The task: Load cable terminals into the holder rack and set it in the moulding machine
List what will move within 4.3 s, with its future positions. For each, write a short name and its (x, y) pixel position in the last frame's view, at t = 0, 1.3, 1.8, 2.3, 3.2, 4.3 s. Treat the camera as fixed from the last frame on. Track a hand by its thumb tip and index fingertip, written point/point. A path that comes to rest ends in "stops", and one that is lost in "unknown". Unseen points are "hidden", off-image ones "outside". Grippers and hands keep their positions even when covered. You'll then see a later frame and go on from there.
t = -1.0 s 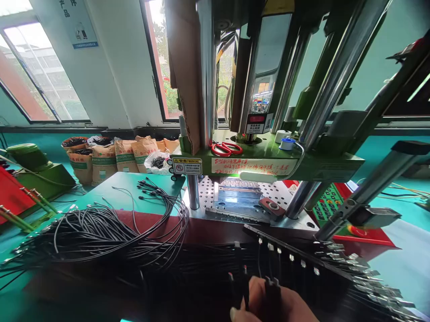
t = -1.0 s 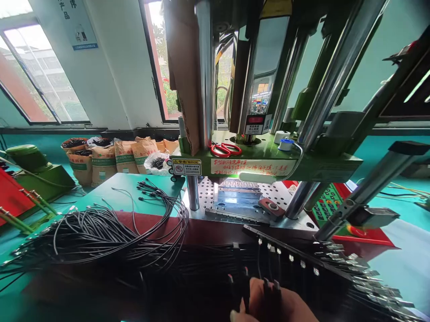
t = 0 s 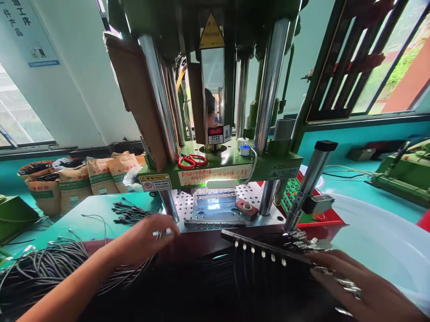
long metal holder rack: (265, 248) (218, 196) (216, 198) hidden hidden hidden
set of black terminal cables: (259, 273) (222, 222) (220, 223) (218, 224) (216, 225) (220, 223)
right hand: (316, 275)/(307, 253) (235, 181)/(233, 182) (227, 181)/(229, 178) unknown

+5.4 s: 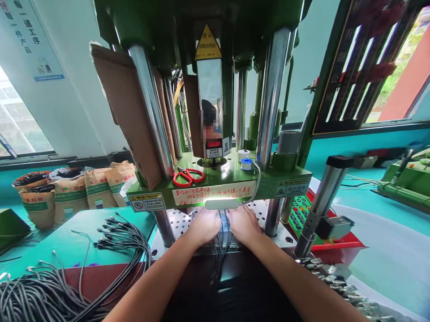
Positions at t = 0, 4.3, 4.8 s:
set of black terminal cables: (222, 241) (195, 256) (195, 256)
left hand: (217, 217)/(220, 215) (144, 250)/(158, 260) outside

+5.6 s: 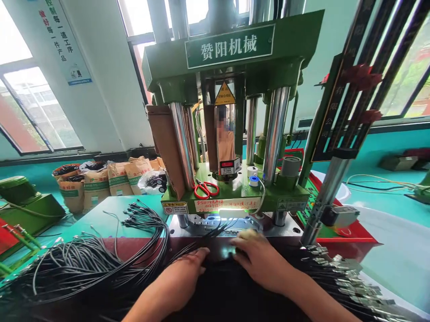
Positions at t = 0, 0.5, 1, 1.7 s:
left hand: (200, 269)/(209, 251) (198, 252)/(204, 247) (203, 252)/(202, 264) (202, 252)/(200, 264)
right hand: (234, 254)/(228, 251) (231, 263)/(233, 257) (285, 270)/(270, 249) (219, 254)/(223, 255)

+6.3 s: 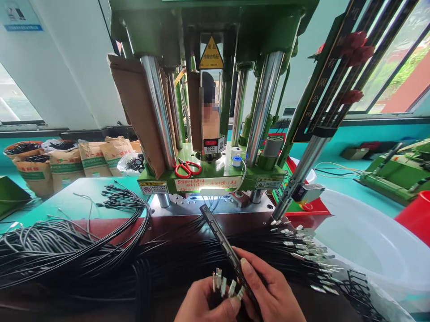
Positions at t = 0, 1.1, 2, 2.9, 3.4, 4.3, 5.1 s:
long metal holder rack: (230, 253) (234, 258) (240, 262) (234, 269) (239, 265) (232, 269) (243, 269)
left hand: (245, 294)/(240, 308) (249, 290)/(236, 302) (230, 282)/(227, 279) (241, 281)/(231, 297) (216, 270)/(218, 263) (233, 275)/(226, 287) (219, 269)/(218, 266)
right hand: (241, 260)/(229, 251) (246, 266)/(232, 258) (252, 270)/(236, 259) (249, 277)/(232, 263) (252, 270)/(236, 261) (246, 277)/(230, 269) (253, 274)/(237, 267)

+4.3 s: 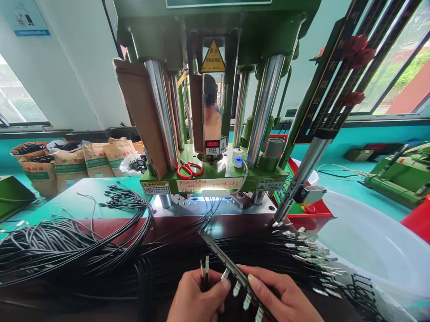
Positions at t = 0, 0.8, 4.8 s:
long metal holder rack: (233, 269) (245, 268) (251, 264)
set of black terminal cables: (227, 289) (234, 289) (239, 281)
left hand: (234, 275)/(228, 288) (220, 269)/(219, 266) (216, 247)/(209, 262)
right hand: (248, 277)/(231, 270) (255, 275)/(238, 268) (283, 288)/(259, 266)

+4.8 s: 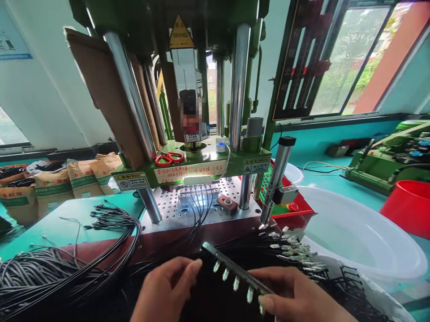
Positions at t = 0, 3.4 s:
long metal holder rack: (200, 187) (194, 216)
long metal holder rack: (239, 272) (199, 233)
set of black terminal cables: (200, 215) (126, 220)
set of black terminal cables: (230, 292) (206, 253)
left hand: (201, 260)/(197, 275) (128, 206)/(118, 211)
right hand: (263, 292)/(245, 273) (215, 215)/(215, 218)

